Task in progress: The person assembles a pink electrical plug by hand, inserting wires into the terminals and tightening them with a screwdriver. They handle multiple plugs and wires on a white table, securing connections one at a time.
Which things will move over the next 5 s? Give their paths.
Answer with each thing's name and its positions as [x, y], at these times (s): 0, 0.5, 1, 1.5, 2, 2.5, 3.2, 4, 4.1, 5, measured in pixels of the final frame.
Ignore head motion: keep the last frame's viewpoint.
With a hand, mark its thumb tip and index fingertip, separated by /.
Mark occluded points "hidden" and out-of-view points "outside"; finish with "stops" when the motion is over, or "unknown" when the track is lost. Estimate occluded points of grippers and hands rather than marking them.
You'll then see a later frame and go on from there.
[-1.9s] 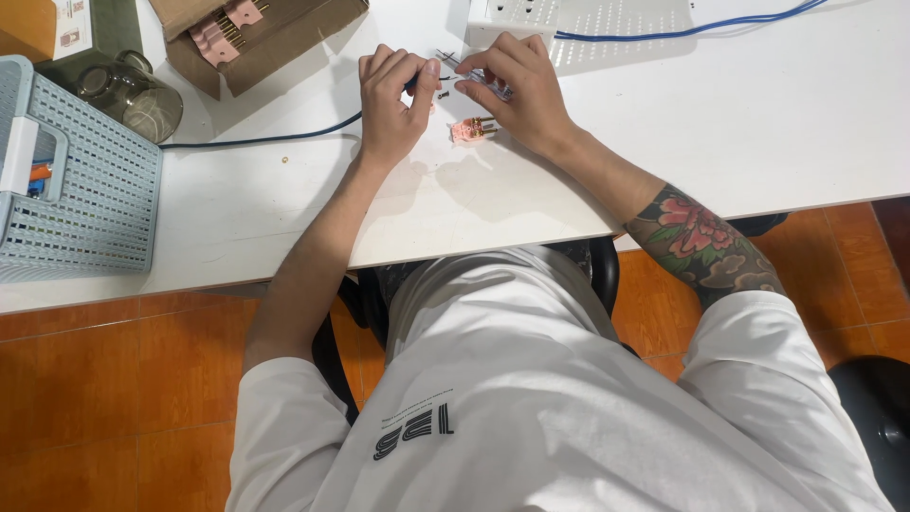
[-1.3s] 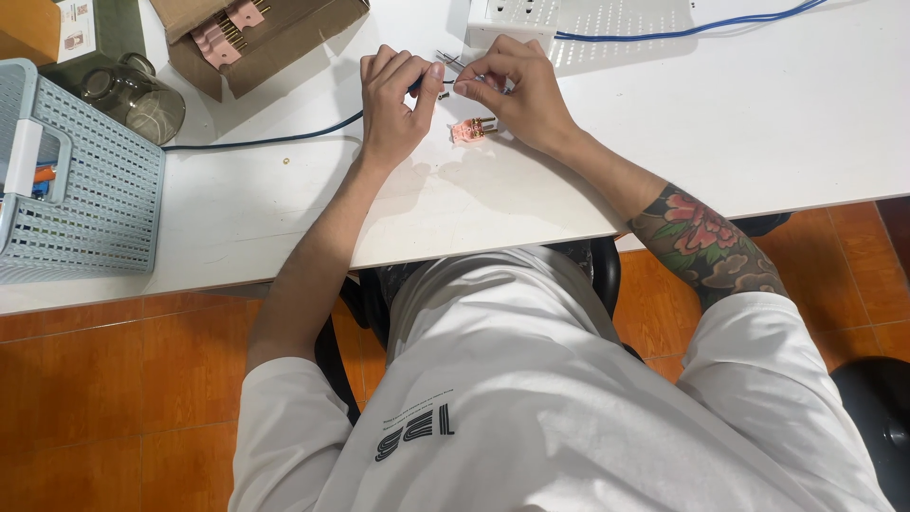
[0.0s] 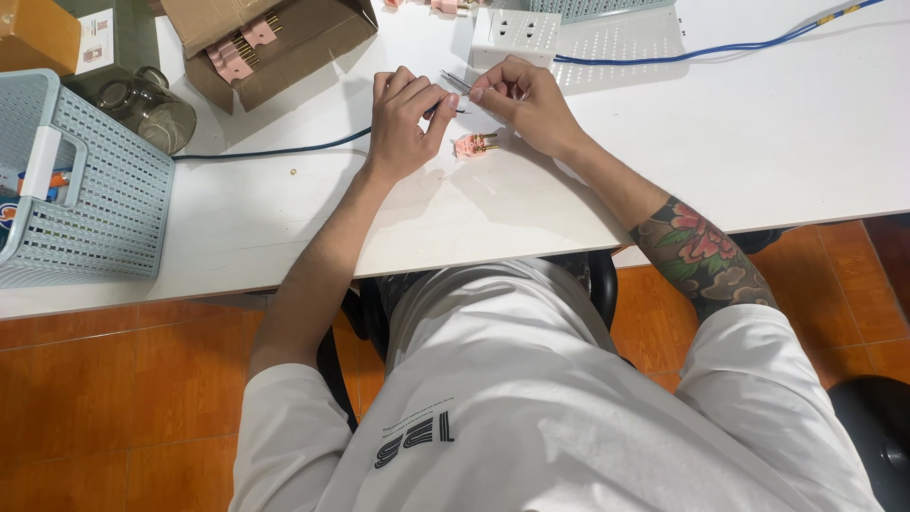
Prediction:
brass plug pin: [486, 135] [486, 135] [486, 135] [484, 128] [468, 119] [468, 112] stops
left hand: [454, 95]/[445, 114] [449, 99]/[444, 114] [469, 134]/[441, 125] [473, 156]/[449, 133] [455, 110]/[447, 115] [458, 109]/[449, 110] [458, 109]/[448, 112] [461, 112]/[432, 110] [461, 112]/[432, 110] [458, 107]/[434, 102]
right hand: [470, 90]/[477, 99] [465, 99]/[464, 95] [490, 126]/[489, 119] [488, 130]/[490, 125] [474, 118]/[481, 116] [477, 115]/[479, 114] [475, 109]/[471, 102] [479, 107]/[465, 107] [487, 103]/[464, 107] [472, 112]/[468, 102]

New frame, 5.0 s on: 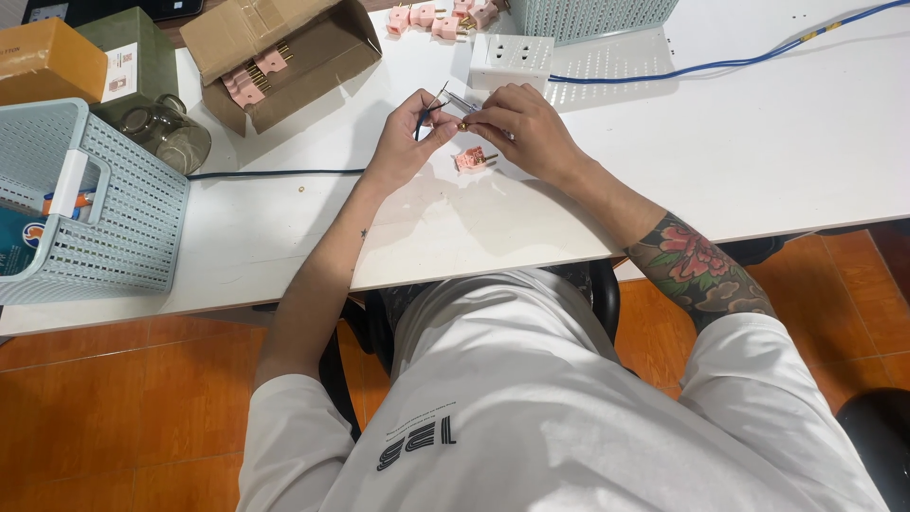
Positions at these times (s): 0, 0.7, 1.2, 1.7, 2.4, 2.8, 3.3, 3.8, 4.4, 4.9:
brass plug pin: [464, 127] [483, 105] [478, 114] [478, 131] [483, 145] stops
left hand: [456, 124]/[434, 120] [454, 116]/[448, 141] [460, 124]/[453, 148] [475, 155]/[462, 153] [471, 160]/[471, 147] [472, 160]/[473, 149] [470, 161]/[471, 135] [471, 160]/[474, 141] [473, 160]/[477, 150] [473, 161]/[474, 151]
right hand: [470, 128]/[466, 119] [484, 112]/[485, 102] [480, 120]/[480, 111] [475, 136]/[475, 130] [489, 144]/[479, 142] [486, 143]/[483, 143] [486, 142]/[479, 141] [488, 145]/[484, 144] stops

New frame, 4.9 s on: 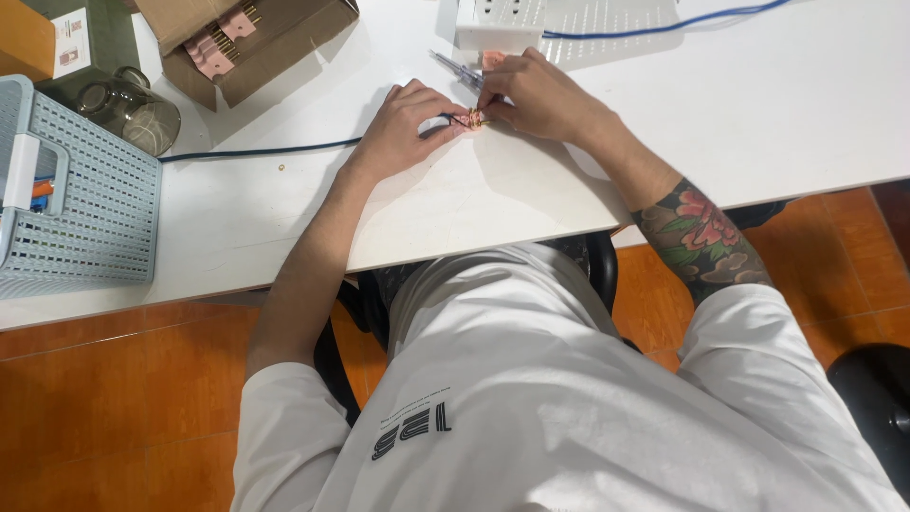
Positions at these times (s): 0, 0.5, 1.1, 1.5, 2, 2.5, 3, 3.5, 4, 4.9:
left hand: [464, 130]/[465, 119] [462, 128]/[469, 107] [462, 128]/[467, 113] [461, 129]/[467, 117] [460, 128]/[469, 105] [467, 118]/[468, 105] [466, 102]/[463, 110] [466, 103]/[463, 108] [467, 103]/[463, 107] [461, 128]/[465, 114]
right hand: [485, 115]/[482, 109] [483, 109]/[481, 107] [486, 112]/[484, 112] [491, 108]/[487, 110] [489, 100]/[483, 99] [494, 103]/[484, 100] [503, 98]/[490, 99] [493, 104]/[483, 106] stops

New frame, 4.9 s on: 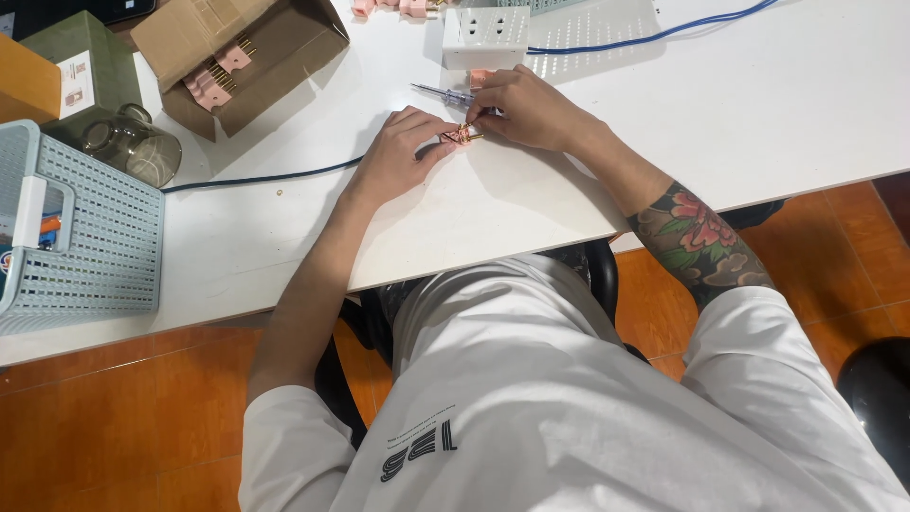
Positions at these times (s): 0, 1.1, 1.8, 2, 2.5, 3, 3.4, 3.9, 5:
clear-handled screwdriver: [454, 97] [461, 96] [477, 67] [470, 78] [455, 83] [455, 83] [452, 89] [456, 86] [450, 96]
left hand: [453, 146]/[456, 131] [453, 142]/[457, 132] [456, 149]/[462, 134] [457, 151]/[459, 133] [455, 148]/[458, 132] [454, 147]/[457, 134] [454, 145]/[448, 131] [454, 146]/[443, 107] [458, 150]/[445, 111]
right hand: [478, 121]/[472, 123] [486, 117]/[493, 93] [506, 37]/[496, 27] [489, 57]/[481, 45] [474, 62]/[465, 41] [451, 76]/[458, 46] [451, 72]/[438, 47] [446, 67]/[453, 48] [461, 75]/[436, 51]

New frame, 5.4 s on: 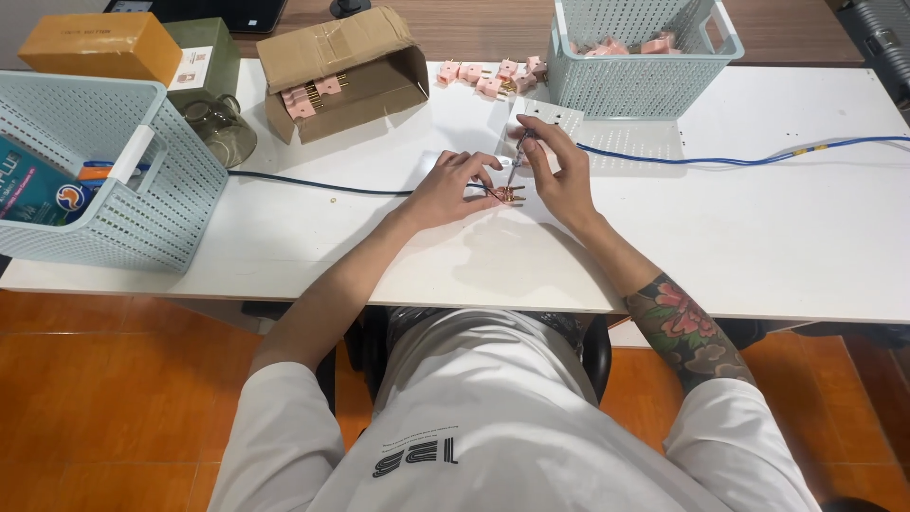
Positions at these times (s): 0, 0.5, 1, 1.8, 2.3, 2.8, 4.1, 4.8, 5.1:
clear-handled screwdriver: [520, 154] [527, 156] [530, 146] [524, 148] [547, 148] [537, 148] [543, 159] stops
left hand: [501, 201]/[499, 168] [503, 201]/[500, 166] [502, 200]/[499, 170] [503, 200]/[498, 171] [501, 201]/[497, 170] [503, 201]/[497, 171] [501, 203]/[499, 172] [488, 178]/[487, 170] [508, 200]/[508, 188]
right hand: [526, 141]/[518, 118] [517, 144]/[525, 116] [527, 140]/[519, 118] [529, 140]/[523, 125] [516, 143]/[519, 125] [518, 145]/[525, 125] [528, 165]/[549, 155] [522, 200]/[524, 185] [517, 205]/[519, 195]

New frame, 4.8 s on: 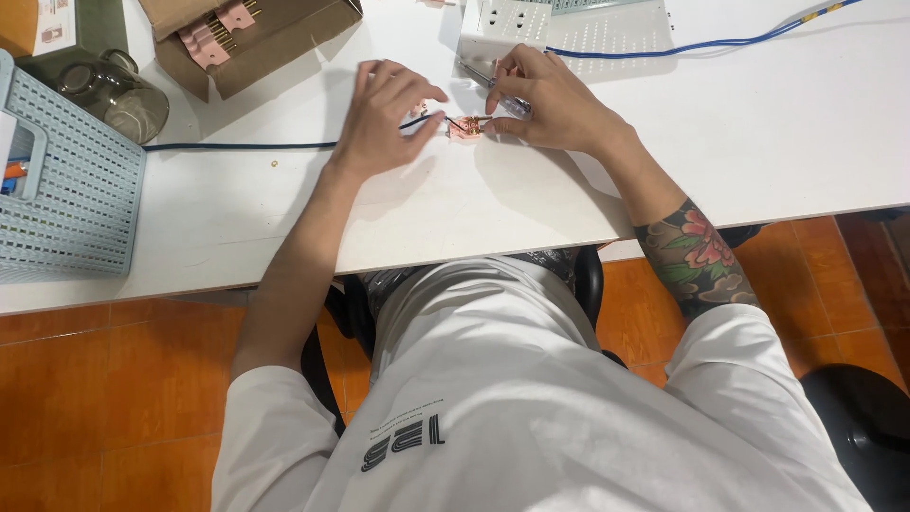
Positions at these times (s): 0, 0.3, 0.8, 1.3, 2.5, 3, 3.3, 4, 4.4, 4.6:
brass plug pin: [481, 131] [478, 133] [479, 123] [468, 112] [461, 104] [472, 116] stops
left hand: [444, 112]/[441, 102] [472, 135]/[469, 121] [472, 133]/[469, 110] [472, 124]/[464, 107] [461, 109]/[456, 112] [458, 120]/[456, 120] [459, 119]/[455, 118] stops
right hand: [488, 133]/[488, 114] [484, 139]/[484, 126] [483, 132]/[490, 122] [475, 116]/[473, 109] [464, 109]/[466, 104] [482, 114]/[478, 117] stops

